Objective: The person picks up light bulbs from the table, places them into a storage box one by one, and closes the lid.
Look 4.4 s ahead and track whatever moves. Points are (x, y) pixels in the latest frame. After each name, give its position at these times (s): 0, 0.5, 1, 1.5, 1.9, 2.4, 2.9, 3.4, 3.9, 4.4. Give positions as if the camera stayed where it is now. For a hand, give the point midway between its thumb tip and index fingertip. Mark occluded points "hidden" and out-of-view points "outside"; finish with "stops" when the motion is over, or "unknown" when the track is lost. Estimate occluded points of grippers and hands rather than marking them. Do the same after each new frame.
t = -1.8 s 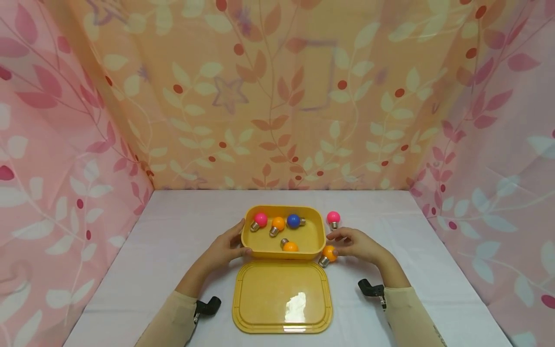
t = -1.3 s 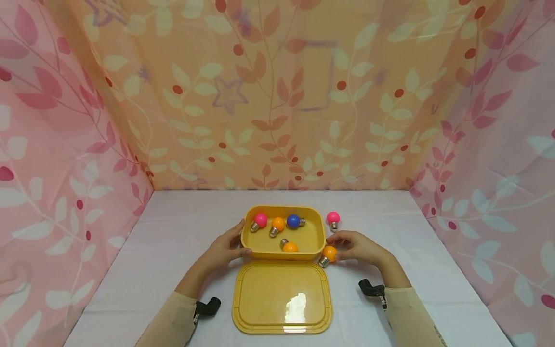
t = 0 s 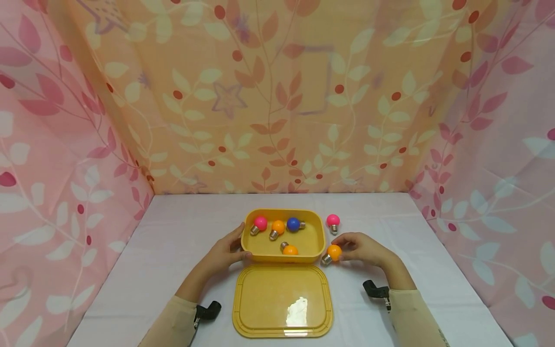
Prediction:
orange light bulb: (333, 254) (340, 245) (344, 231) (339, 226) (327, 224) (308, 218) (299, 224) (302, 234) stops
right hand: (334, 254) (341, 246) (346, 233) (340, 228) (328, 225) (309, 219) (299, 224) (300, 225) (310, 222) (316, 226)

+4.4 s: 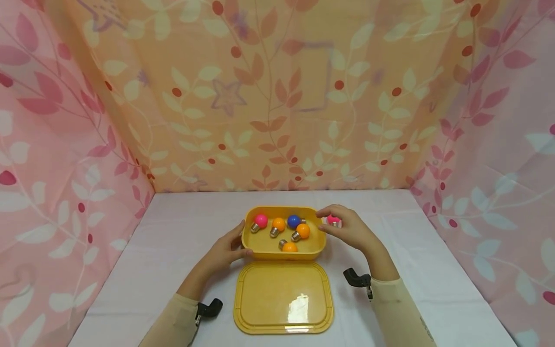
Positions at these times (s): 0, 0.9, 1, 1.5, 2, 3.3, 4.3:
right hand: (316, 223) (335, 212) (335, 213) (334, 217) (333, 220) (333, 222) (334, 213)

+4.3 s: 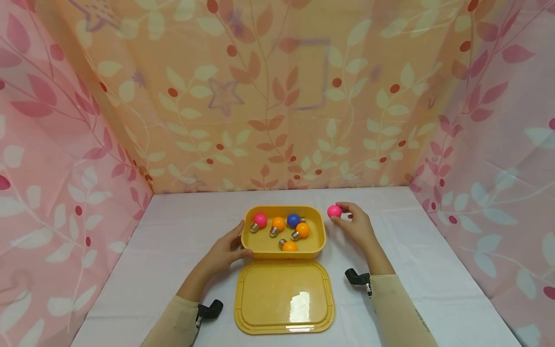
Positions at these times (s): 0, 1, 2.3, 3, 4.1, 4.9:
pink light bulb: (334, 213) (320, 209) (289, 213) (270, 224) (257, 247) (257, 247)
right hand: (333, 211) (319, 208) (288, 213) (269, 223) (283, 221) (304, 230)

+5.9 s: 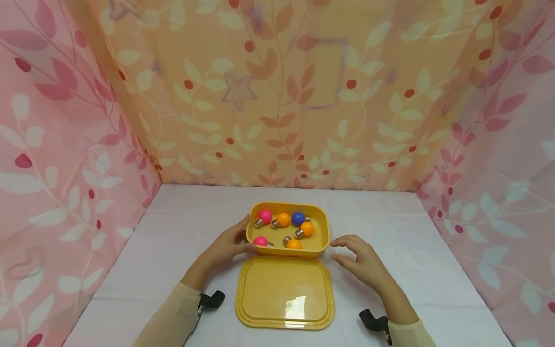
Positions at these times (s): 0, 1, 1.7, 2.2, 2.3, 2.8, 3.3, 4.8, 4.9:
left hand: (252, 231) (238, 269) (240, 279) (241, 283) (241, 283) (242, 283) (242, 283) (240, 278) (240, 277)
right hand: (331, 253) (332, 266) (329, 278) (326, 282) (326, 283) (325, 284) (328, 283) (330, 279) (330, 279)

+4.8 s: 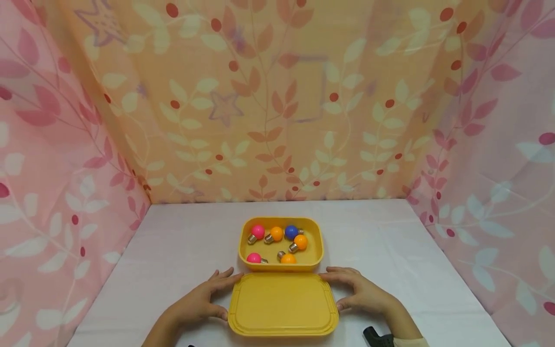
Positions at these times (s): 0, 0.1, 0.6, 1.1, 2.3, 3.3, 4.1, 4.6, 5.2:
yellow box lid: (283, 304) (283, 302) (282, 292) (279, 282) (278, 268) (278, 254) (279, 251) (282, 242) (282, 236)
left hand: (234, 297) (234, 295) (232, 285) (231, 277) (230, 272) (231, 270) (228, 264) (234, 254) (238, 249)
right hand: (326, 292) (327, 291) (326, 284) (327, 278) (328, 274) (327, 268) (327, 259) (329, 249) (323, 246)

